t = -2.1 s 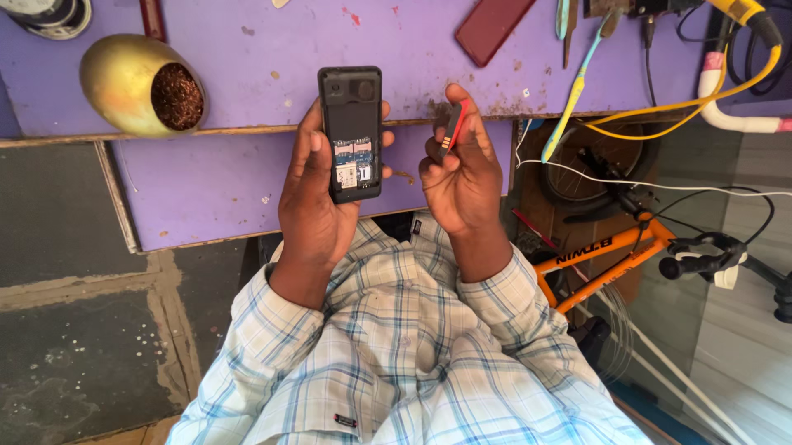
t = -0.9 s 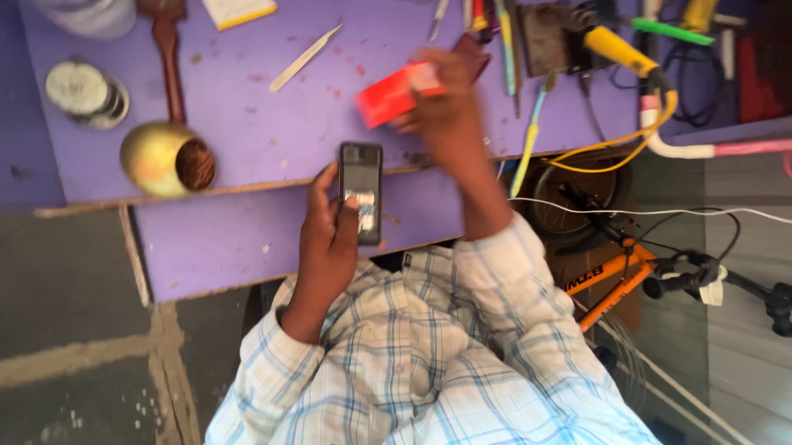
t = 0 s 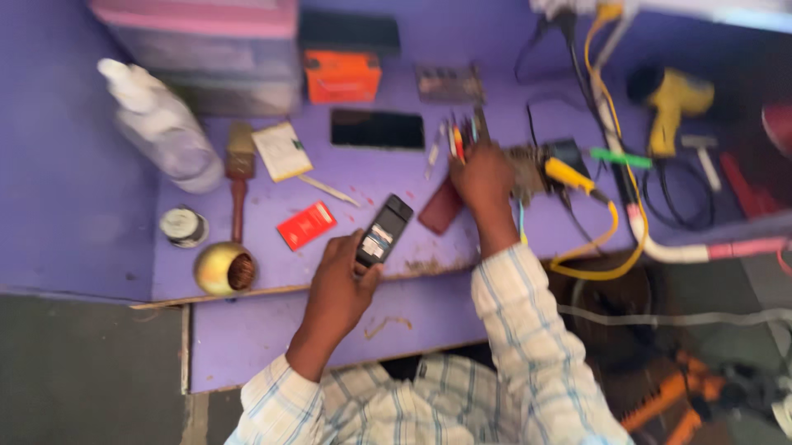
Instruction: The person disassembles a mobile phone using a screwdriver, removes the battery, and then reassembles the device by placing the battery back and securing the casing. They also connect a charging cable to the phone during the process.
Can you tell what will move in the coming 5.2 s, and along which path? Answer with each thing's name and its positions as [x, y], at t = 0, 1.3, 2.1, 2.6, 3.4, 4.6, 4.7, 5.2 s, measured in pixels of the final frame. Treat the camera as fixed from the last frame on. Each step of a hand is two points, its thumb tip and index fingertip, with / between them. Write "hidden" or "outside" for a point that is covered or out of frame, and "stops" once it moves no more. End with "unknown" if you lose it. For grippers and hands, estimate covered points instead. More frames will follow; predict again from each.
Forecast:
black keypad mobile phone: [384, 231] [388, 235] [387, 235] [387, 235] [384, 239] [404, 215] stops
red and yellow screwdriver: [458, 142] [427, 246] [422, 246] [414, 245] [414, 245] [408, 240] [415, 238] [403, 232]
left hand: [378, 269]/[359, 229] [375, 271]/[360, 226] [374, 267]/[358, 221] [374, 267]/[356, 222] [373, 272]/[356, 226] [397, 309]/[372, 263] [396, 319]/[373, 273] [396, 312]/[369, 270]
right hand: [450, 157]/[475, 146] [435, 255]/[456, 241] [429, 256]/[447, 242] [391, 260]/[428, 242] [411, 254]/[429, 233] [388, 261]/[409, 249] [398, 249]/[412, 240] [400, 239]/[414, 230]

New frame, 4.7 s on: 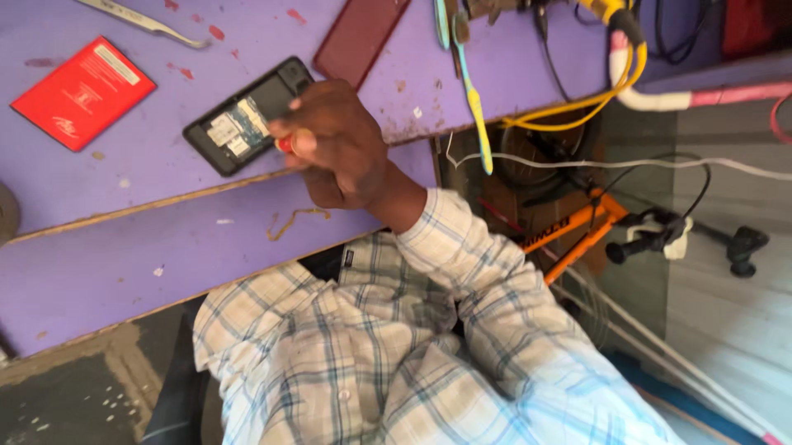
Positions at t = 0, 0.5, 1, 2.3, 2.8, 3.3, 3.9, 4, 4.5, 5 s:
black keypad mobile phone: [250, 116] [250, 116] [250, 116] [237, 128] [234, 132] [230, 136] [226, 129] stops
red and yellow screwdriver: [286, 145] [262, 129] [259, 116] [322, 124] [307, 97] [283, 88] [239, 62] [245, 52] [252, 49] [258, 46]
left hand: [301, 264]/[234, 209] [297, 256]/[224, 205] [300, 264]/[226, 214] [253, 173]/[170, 102] [254, 172]/[157, 94] [253, 176]/[154, 96] [250, 177]/[149, 94] stops
right hand: [274, 153]/[287, 144] [275, 131]/[287, 121] [254, 139]/[266, 106] [328, 135]/[354, 100] [313, 110]/[346, 83] [285, 99]/[313, 67] [242, 79]/[258, 17] [253, 70]/outside [262, 64]/[275, 6] [263, 68]/outside

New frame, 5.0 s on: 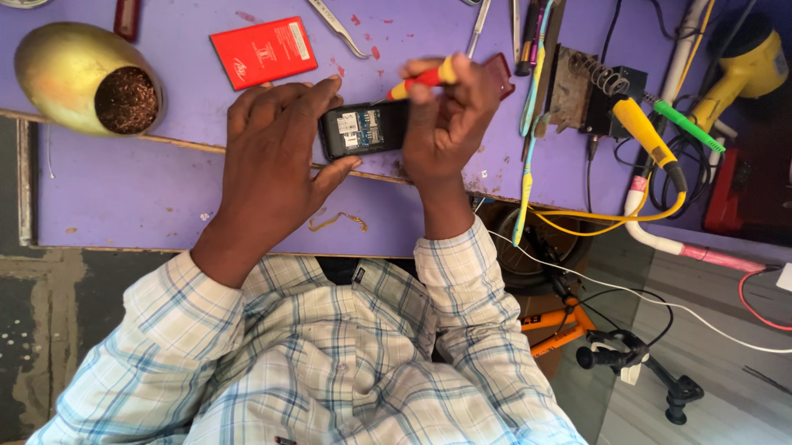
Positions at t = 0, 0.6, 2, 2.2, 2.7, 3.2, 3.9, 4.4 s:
red and yellow screwdriver: [423, 80] [423, 82] [403, 136] [395, 139] [381, 145] [375, 129] [380, 140] [383, 136]
left hand: [357, 166]/[331, 79] [357, 165]/[331, 75] [347, 162]/[323, 57] stops
right hand: [415, 95]/[464, 58] [417, 96]/[461, 59] [392, 156]/[447, 130] [383, 158]/[434, 129] [351, 167]/[413, 138] [378, 144]/[410, 111] [380, 152]/[420, 119] [391, 149]/[425, 126]

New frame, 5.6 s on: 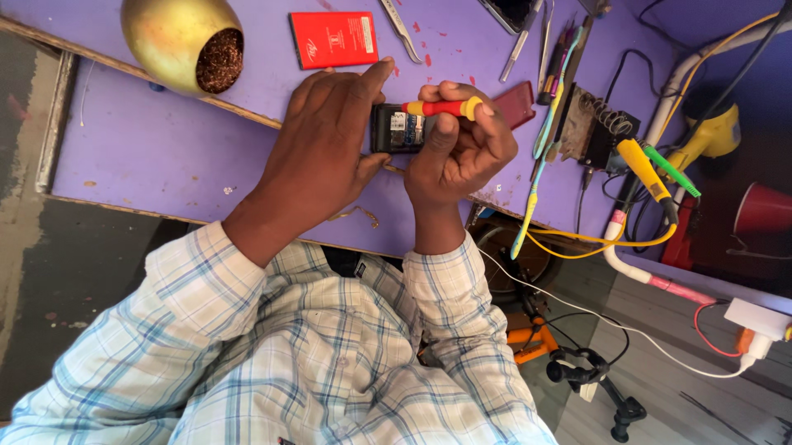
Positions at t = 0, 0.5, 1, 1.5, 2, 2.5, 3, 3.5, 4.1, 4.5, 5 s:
red and yellow screwdriver: [439, 108] [437, 100] [439, 90] [434, 93] [437, 96] [423, 113] [426, 118] [427, 110] [437, 103] [464, 113] [532, 127]
right hand: [446, 119]/[479, 107] [415, 102]/[470, 90] [429, 115]/[481, 80] [433, 114]/[474, 81] [434, 107]/[472, 86] [417, 123]/[456, 104] [404, 121]/[452, 112] [411, 130]/[459, 101] [439, 119]/[468, 94] [466, 127]/[495, 111] [525, 138]/[567, 134]

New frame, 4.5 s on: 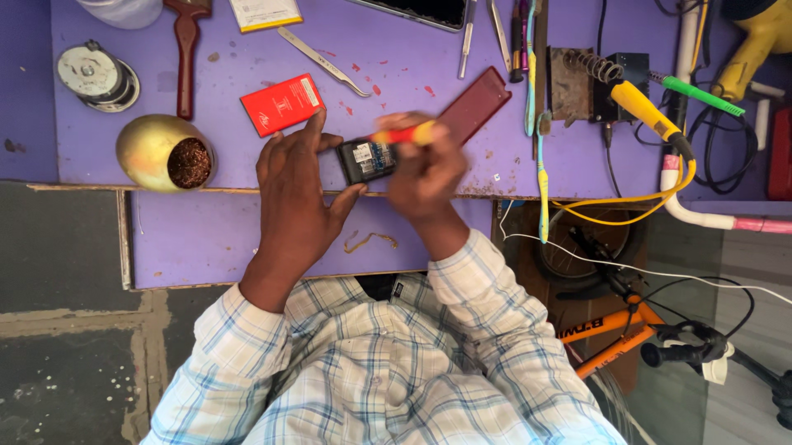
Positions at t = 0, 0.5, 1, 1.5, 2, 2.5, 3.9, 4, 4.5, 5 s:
red and yellow screwdriver: [402, 133] [485, 123] [471, 122] [470, 128] [461, 129] [451, 122] [458, 117] [456, 113] [467, 112] [462, 116]
left hand: [362, 192]/[317, 111] [356, 189]/[323, 120] [358, 190]/[322, 120] [356, 192]/[323, 122] [356, 190]/[325, 128] [355, 192]/[327, 136] [356, 191]/[325, 126] [356, 189]/[326, 125] [354, 188]/[326, 122] [357, 185]/[326, 118]
right hand: [411, 144]/[428, 124] [484, 135]/[521, 119] [465, 132]/[494, 117] [465, 135]/[495, 120] [442, 133]/[482, 125] [431, 146]/[467, 119] [438, 126]/[479, 109] [458, 120]/[479, 95] [451, 108]/[488, 89] [441, 124]/[481, 109]

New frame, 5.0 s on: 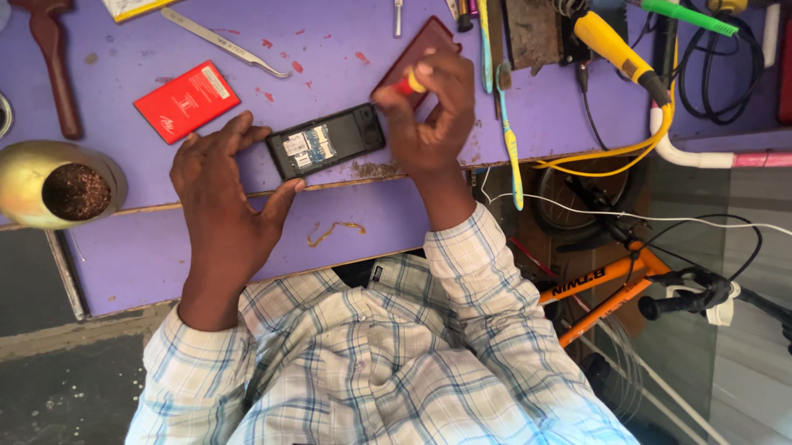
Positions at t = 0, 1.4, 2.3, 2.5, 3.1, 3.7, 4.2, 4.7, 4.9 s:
black keypad mobile phone: [324, 142] [325, 138] [305, 118] [309, 115] [311, 97] [295, 81] [291, 79] [290, 49] [301, 67]
red and yellow screwdriver: [406, 85] [433, 67] [415, 130] [409, 132] [408, 129] [406, 132] [403, 132] [412, 141] [368, 160]
left hand: [304, 183]/[243, 115] [302, 180]/[242, 109] [261, 124]/[254, 129] [260, 119]/[253, 117] [311, 136]/[284, 76] [300, 119]/[260, 75] [296, 115]/[262, 80] [272, 90]/[257, 70] [298, 101]/[283, 79]
right hand: [385, 99]/[426, 74] [443, 83]/[470, 47] [373, 132]/[391, 96] [369, 133]/[384, 100] [371, 127]/[386, 98] [372, 124]/[386, 98] [370, 124]/[385, 100] [375, 127]/[383, 106] [328, 159]/[337, 120]

